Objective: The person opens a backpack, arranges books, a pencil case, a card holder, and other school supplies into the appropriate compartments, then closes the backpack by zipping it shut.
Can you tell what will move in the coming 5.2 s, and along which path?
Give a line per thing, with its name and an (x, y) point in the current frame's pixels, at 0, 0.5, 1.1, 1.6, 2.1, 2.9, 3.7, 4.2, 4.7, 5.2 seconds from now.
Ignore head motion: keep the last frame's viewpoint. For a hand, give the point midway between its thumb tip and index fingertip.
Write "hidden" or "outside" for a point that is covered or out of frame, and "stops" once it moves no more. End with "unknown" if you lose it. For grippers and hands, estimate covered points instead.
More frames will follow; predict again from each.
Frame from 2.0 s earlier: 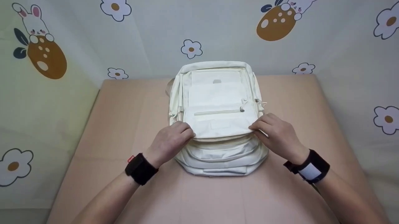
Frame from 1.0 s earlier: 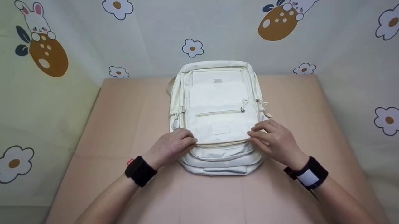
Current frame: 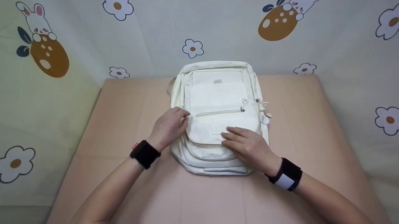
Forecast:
left hand: (186, 120) (182, 114) (180, 115) (180, 129) (180, 136) (181, 137) (193, 151) (193, 151) (192, 151) (203, 153)
right hand: (223, 146) (223, 145) (223, 146) (223, 146) (223, 145) (245, 139) (245, 140) (257, 128) (255, 124) (254, 125)

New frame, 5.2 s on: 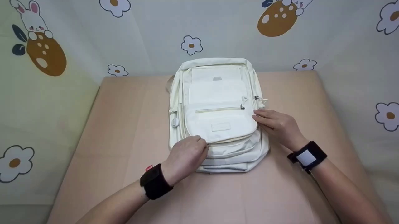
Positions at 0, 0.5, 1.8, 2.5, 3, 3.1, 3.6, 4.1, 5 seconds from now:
left hand: (202, 150) (222, 148) (197, 143) (197, 143) (197, 144) (197, 144) (203, 141) (225, 141) (223, 140)
right hand: (254, 123) (254, 123) (256, 120) (227, 146) (249, 143) (252, 143) (253, 142) (253, 142) (261, 122)

